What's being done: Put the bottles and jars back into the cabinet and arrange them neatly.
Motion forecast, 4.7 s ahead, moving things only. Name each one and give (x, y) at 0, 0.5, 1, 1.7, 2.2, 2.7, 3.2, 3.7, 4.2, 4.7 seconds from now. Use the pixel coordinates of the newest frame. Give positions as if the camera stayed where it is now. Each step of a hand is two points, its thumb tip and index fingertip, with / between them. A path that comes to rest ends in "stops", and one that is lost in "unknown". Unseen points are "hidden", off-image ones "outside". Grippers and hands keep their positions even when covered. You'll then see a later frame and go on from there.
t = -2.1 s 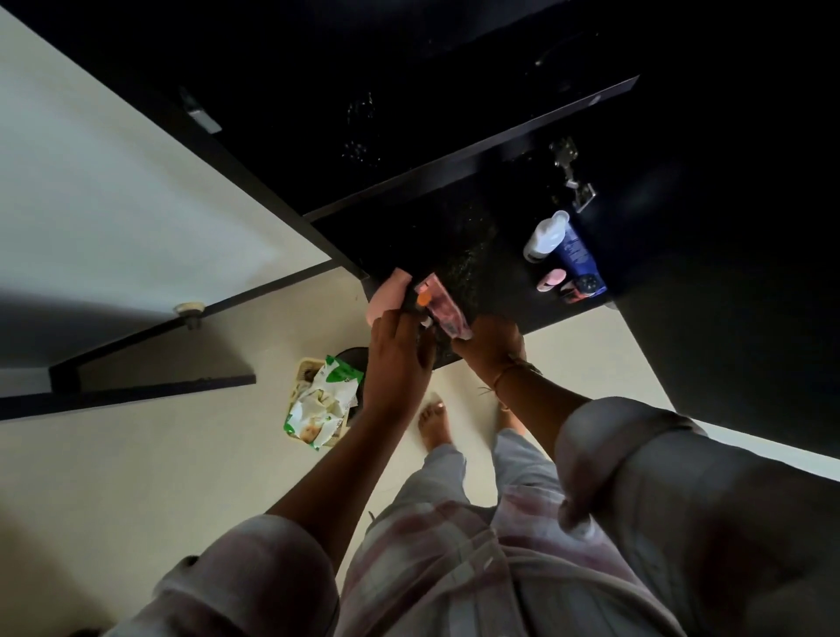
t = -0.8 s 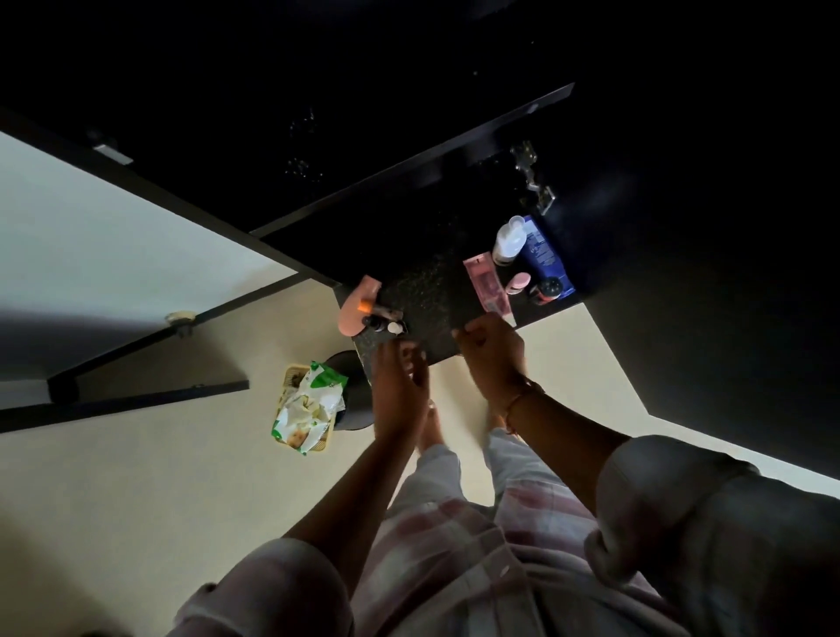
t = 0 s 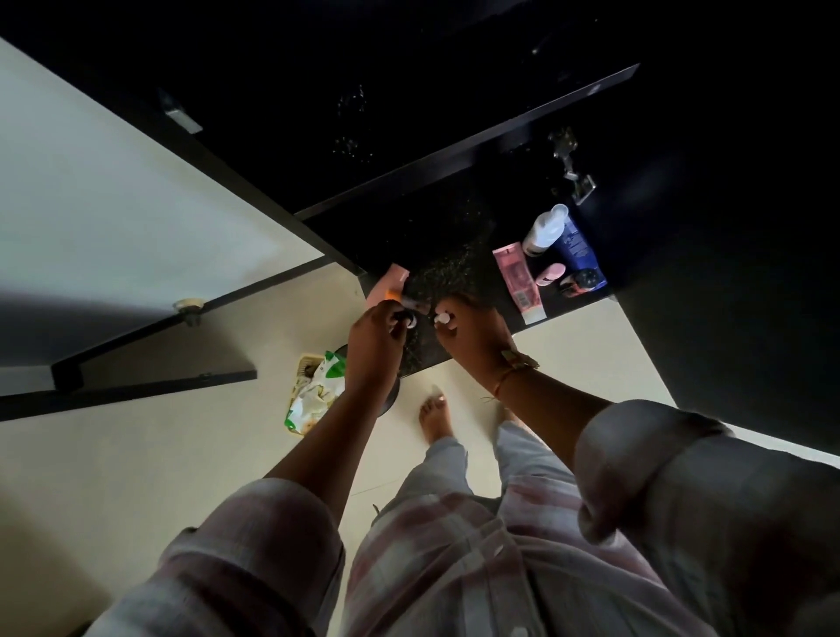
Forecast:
small bottle with white cap: (442, 318) (515, 309) (522, 306) (512, 307) stops
small bottle with black cap: (407, 319) (475, 295) (497, 277) stops
orange lip balm tube with clear cap: (404, 299) (404, 299) (404, 299) (404, 299) (404, 299) (404, 299) (404, 299) (404, 299) (404, 299) (409, 378)
left hand: (408, 318)/(409, 312) (476, 293)/(473, 277) (502, 281)/(501, 260) (488, 293)/(482, 268) (485, 300)/(477, 268) (449, 319)/(441, 302) (387, 450)/(392, 447) (384, 443)/(378, 435) (408, 414)/(401, 408) (408, 413)/(404, 409)
right hand: (439, 322)/(438, 313) (514, 316)/(515, 304) (520, 312)/(520, 293) (507, 318)/(509, 295) (506, 319)/(514, 286) (496, 356)/(507, 336) (439, 432)/(446, 432) (403, 425)/(405, 411) (404, 381)/(399, 369) (408, 378)/(408, 373)

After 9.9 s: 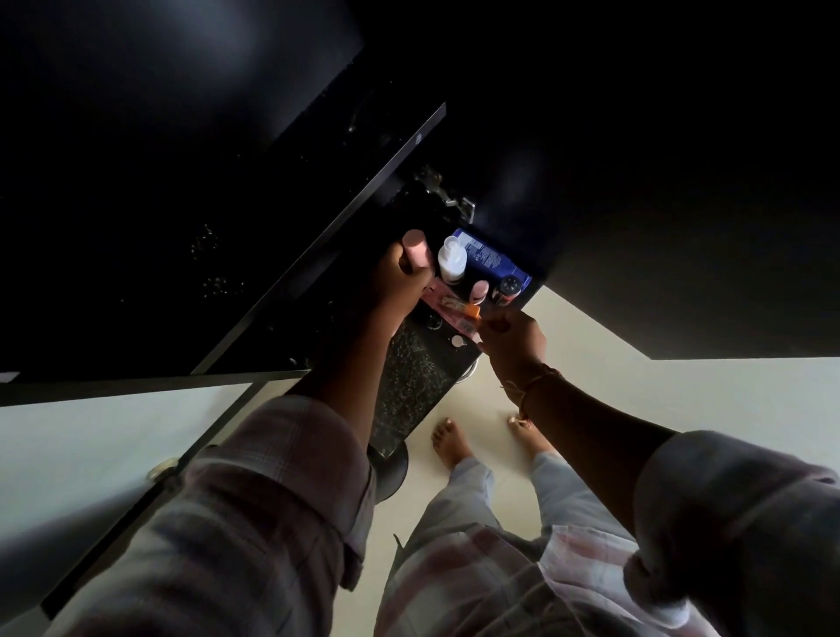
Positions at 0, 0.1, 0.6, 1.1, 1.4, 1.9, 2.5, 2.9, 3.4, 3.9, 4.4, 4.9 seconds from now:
white wet wipe: hidden hidden hidden hidden hidden hidden (318, 512) (295, 544) (365, 476) (377, 420) (391, 309) (417, 361)
left hand: (428, 265)/(420, 258) (420, 266)/(412, 245) (427, 257)/(420, 245) (406, 299)/(396, 289) (399, 431)/(394, 422) (351, 567)/(345, 560) (333, 513)/(325, 517) (303, 542)/(304, 542) (367, 489)/(366, 469) (387, 425)/(383, 427) (377, 412)/(349, 375) (373, 423)/(360, 373)
right hand: (479, 322)/(477, 320) (482, 324)/(478, 322) (490, 324)/(484, 325) (482, 333)/(487, 346) (412, 413)/(417, 406) (355, 552)/(347, 532) (348, 532)/(347, 516) (348, 525)/(344, 506) (368, 480)/(366, 468) (391, 413)/(380, 417) (382, 346)/(369, 308) (389, 394)/(387, 355)

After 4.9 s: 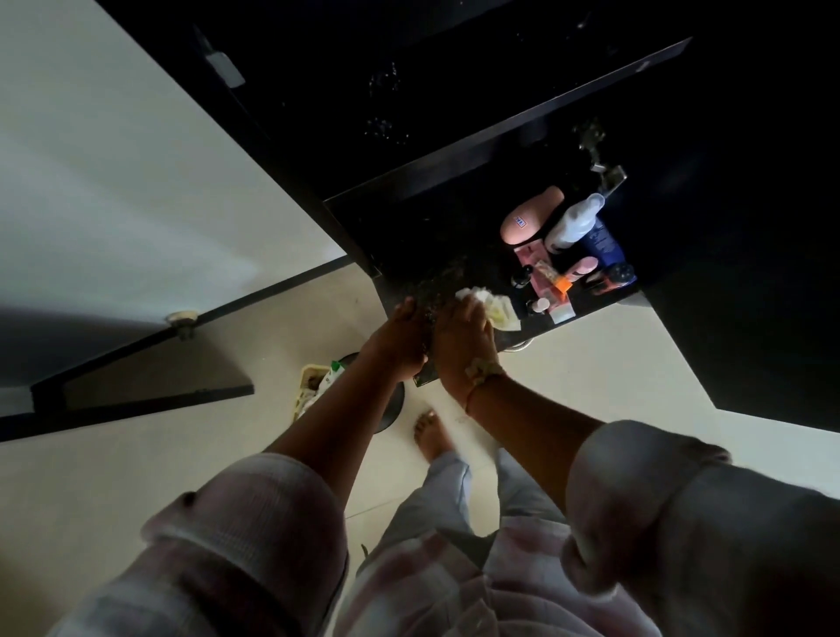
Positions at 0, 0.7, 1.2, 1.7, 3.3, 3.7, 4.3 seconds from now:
white wet wipe: (491, 309) (505, 317) (503, 297) (502, 276) (472, 259) (447, 339) (406, 306)
left hand: (421, 348)/(427, 298) (420, 354)/(419, 294) (422, 355)/(417, 296) (424, 355)/(417, 296) (420, 347)/(408, 298) (405, 359)/(394, 315) (378, 359)/(359, 318)
right hand: (451, 328)/(462, 292) (462, 322)/(475, 315) (474, 293)/(468, 285) (471, 293)/(476, 259) (454, 274)/(447, 257) (443, 386)/(418, 383) (404, 339)/(386, 321)

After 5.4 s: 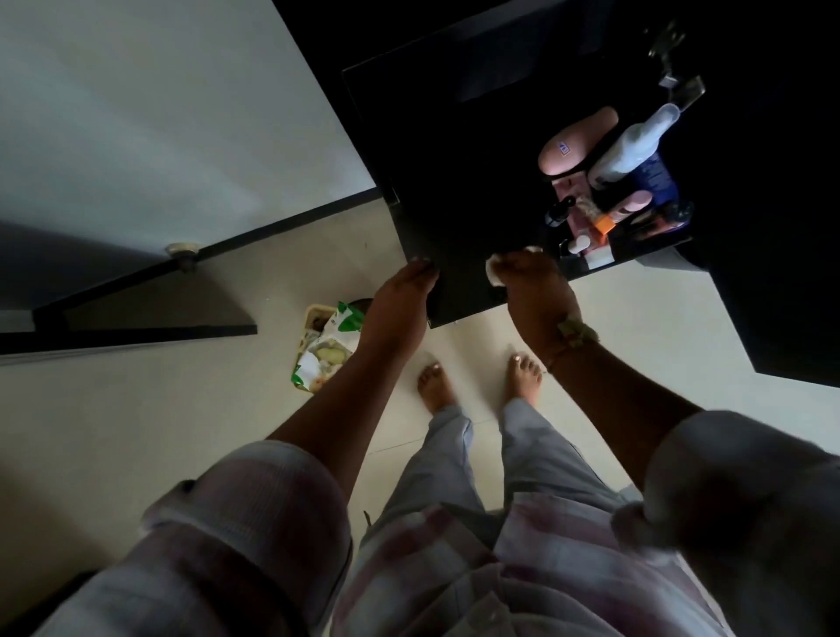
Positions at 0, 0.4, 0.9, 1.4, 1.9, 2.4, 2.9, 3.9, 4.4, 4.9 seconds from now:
white wet wipe: (497, 268) (469, 304) (497, 211) (515, 207) (501, 209) (480, 296) (462, 303) (301, 368) (312, 348) (311, 355)
left hand: (422, 291)/(432, 258) (420, 288)/(429, 254) (433, 286)/(434, 258) (432, 286)/(436, 253) (434, 292)/(438, 255) (430, 293)/(438, 252) (429, 304)/(437, 255) (304, 373)/(304, 375) (315, 356)/(318, 350) (312, 373)/(315, 377)
right hand: (508, 280)/(498, 272) (485, 347)/(459, 316) (483, 231)/(478, 209) (496, 249)/(496, 225) (501, 236)/(491, 211) (496, 311)/(483, 294) (476, 323)/(462, 305) (332, 378)/(316, 363) (338, 360)/(333, 350) (339, 375)/(331, 355)

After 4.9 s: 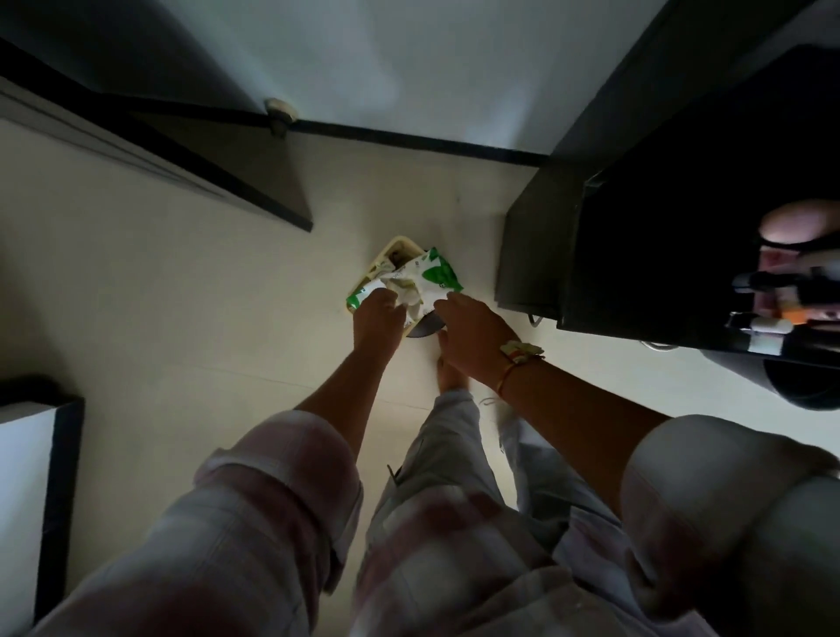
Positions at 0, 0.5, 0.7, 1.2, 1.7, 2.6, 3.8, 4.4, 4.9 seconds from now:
small bottle with black cap: (759, 281) (759, 281) (759, 281) (759, 281) (756, 284) (713, 281) outside hidden hidden
white spray bottle: (816, 263) (816, 263) (816, 263) (816, 263) (816, 263) (839, 256) outside hidden hidden
left hand: (401, 308)/(401, 313) (549, 412)/(513, 312) (642, 449)/(644, 328) (836, 467)/outside outside/(826, 305) (799, 287)/(805, 274) outside unknown
right hand: (445, 327)/(439, 302) (573, 390)/(573, 322) (668, 420)/(667, 360) (829, 460)/outside outside outside outside unknown

